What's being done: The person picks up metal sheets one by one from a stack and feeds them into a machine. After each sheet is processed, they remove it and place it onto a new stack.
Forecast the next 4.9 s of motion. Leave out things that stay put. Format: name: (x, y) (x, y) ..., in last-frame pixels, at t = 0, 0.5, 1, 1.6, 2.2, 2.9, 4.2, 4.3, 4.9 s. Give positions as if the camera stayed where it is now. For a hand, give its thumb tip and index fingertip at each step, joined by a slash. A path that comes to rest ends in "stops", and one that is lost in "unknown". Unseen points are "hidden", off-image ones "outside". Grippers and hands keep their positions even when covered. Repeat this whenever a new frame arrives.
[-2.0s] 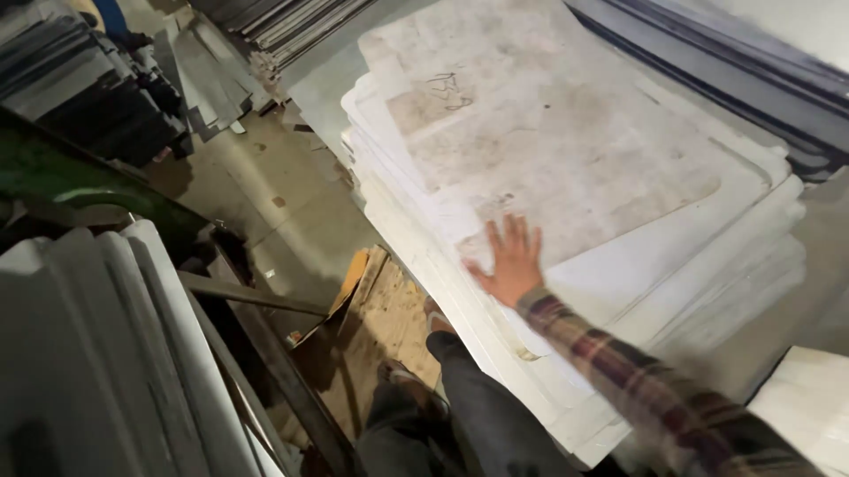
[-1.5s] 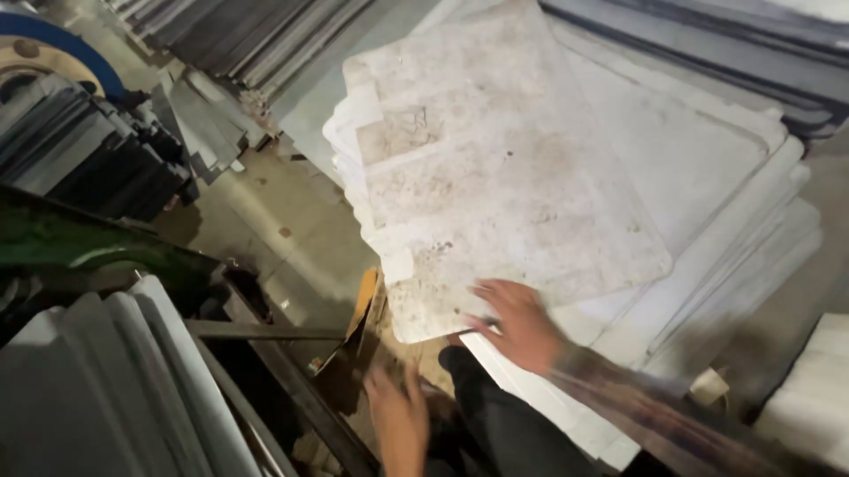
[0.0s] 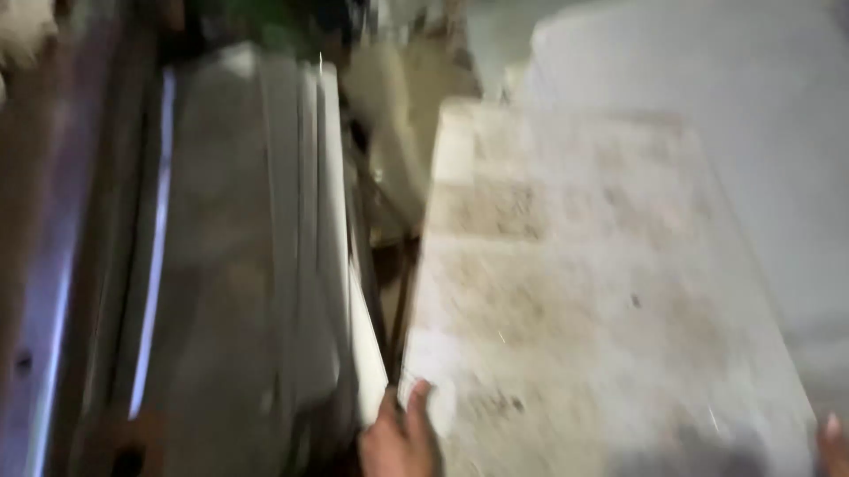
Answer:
stained metal sheet: (604, 311) (400, 298) (281, 339) (238, 329) (200, 298) hidden hidden hidden hidden
plain grey metal sheet: (743, 126) (743, 126) (743, 126) (743, 126) (743, 126) (713, 151) (657, 252) (650, 253) (653, 280)

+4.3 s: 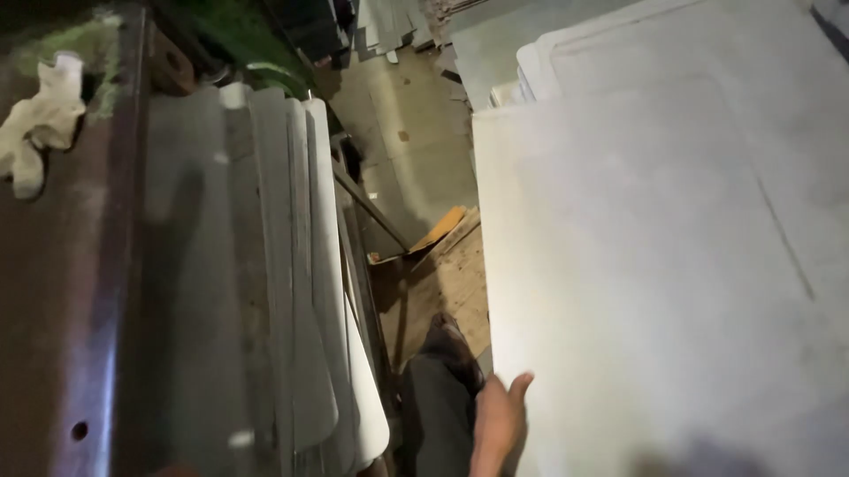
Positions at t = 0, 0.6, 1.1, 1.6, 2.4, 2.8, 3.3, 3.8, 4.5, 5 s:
plain grey metal sheet: (643, 291) (646, 313) (494, 321) (342, 400) (97, 434) (115, 404) (115, 404) hidden hidden hidden
plain grey metal sheet: (776, 113) (776, 113) (776, 113) (776, 113) (776, 113) (776, 113) (776, 113) (776, 113) (712, 175) (710, 176)
left hand: (528, 369)/(509, 370) (499, 330)/(486, 343) (351, 441)/(358, 451) outside outside outside/(423, 474) (346, 424)/(307, 401) (535, 450)/(515, 420) (541, 425)/(520, 390) (535, 434)/(512, 410)

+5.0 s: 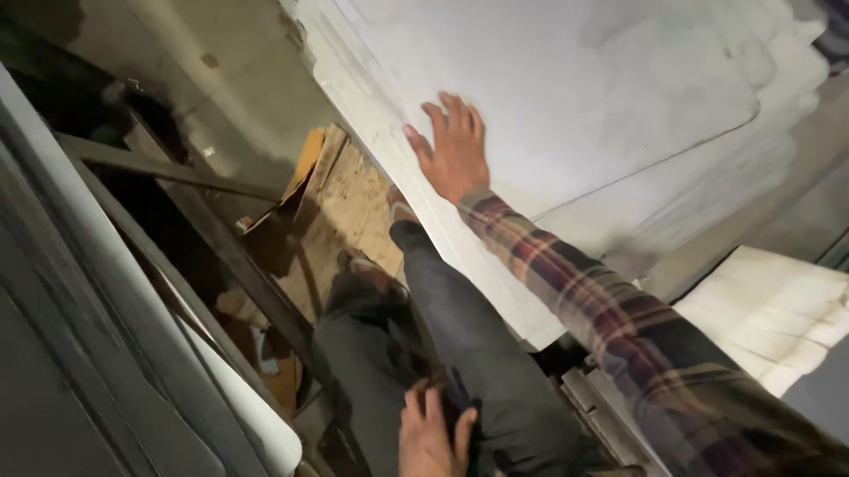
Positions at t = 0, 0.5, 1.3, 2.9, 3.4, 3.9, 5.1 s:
plain grey metal sheet: (557, 80) (537, 85) (502, 78) (458, 250) (219, 415) (98, 439) outside
plain grey metal sheet: hidden hidden hidden hidden (424, 146) (424, 146) (457, 51)
left hand: (470, 405)/(440, 384) (438, 295)/(431, 303) (428, 376)/(432, 391) (266, 438)/(292, 434) unknown
right hand: (409, 131)/(427, 106) (488, 241)/(480, 254) (482, 251)/(479, 270) (655, 302)/(650, 308) (482, 273)/(511, 309) (99, 393)/(205, 305) (494, 187)/(496, 149)

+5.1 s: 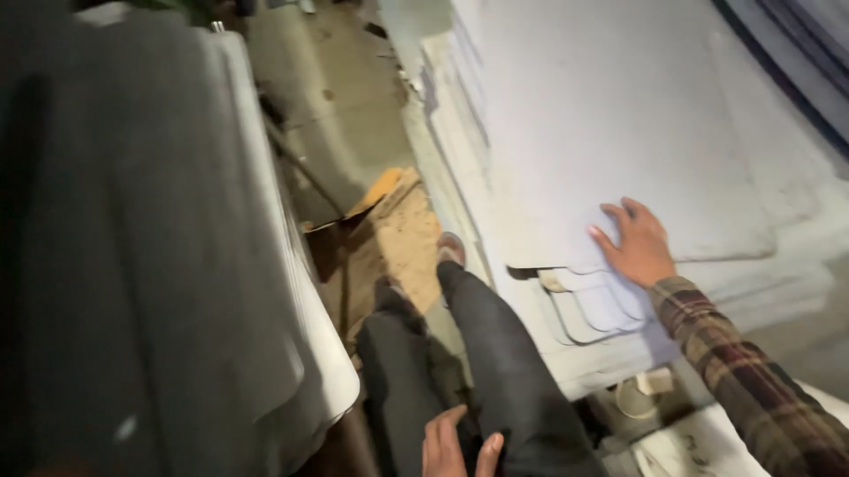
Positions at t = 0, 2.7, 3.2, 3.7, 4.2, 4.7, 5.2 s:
plain grey metal sheet: (617, 119) (372, 339) (247, 330) (186, 341) (181, 290) hidden hidden
plain grey metal sheet: hidden (497, 195) (497, 195) (497, 195) (497, 195) (711, 104) (730, 115)
right hand: (591, 231)/(601, 204) (535, 247)/(536, 261) (336, 161)/(337, 153) (216, 300)/(205, 279) (588, 200)/(570, 211) (650, 221)/(662, 193) (604, 210)/(607, 179)

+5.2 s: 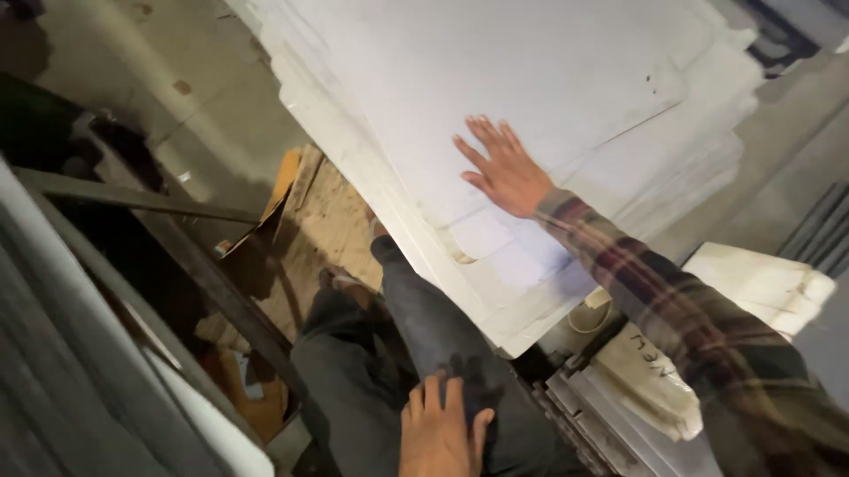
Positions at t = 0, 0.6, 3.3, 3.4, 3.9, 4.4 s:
plain grey metal sheet: (511, 73) (453, 122) outside outside outside outside
left hand: (489, 414)/(456, 383) (411, 407)/(377, 389) outside outside outside (510, 472)/(480, 439)
right hand: (462, 175)/(455, 135) (358, 335)/(363, 271) outside/(93, 394) outside outside (548, 206)/(535, 169)

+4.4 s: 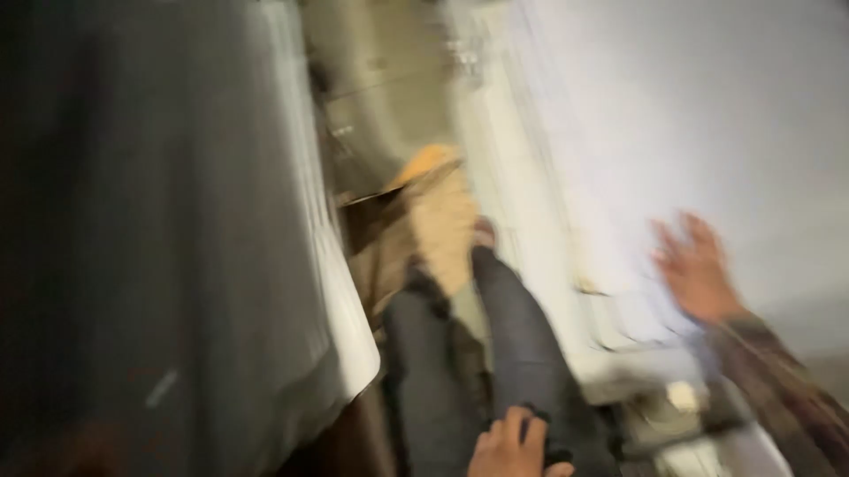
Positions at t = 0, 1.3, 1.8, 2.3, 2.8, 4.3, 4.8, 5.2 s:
plain grey metal sheet: (703, 133) (622, 180) (625, 193) (636, 228) (624, 227) (557, 223) (397, 338) (336, 348)
left hand: (568, 459)/(538, 430) (492, 288)/(472, 289) (490, 295)/(477, 293) (477, 314)/(467, 307) (470, 309)/(464, 316) (379, 375)/(377, 399) unknown
right hand: (665, 257)/(664, 223) (628, 300)/(641, 288) (739, 294)/(728, 301) (756, 372)/(791, 370) (736, 368)/(773, 365) unknown

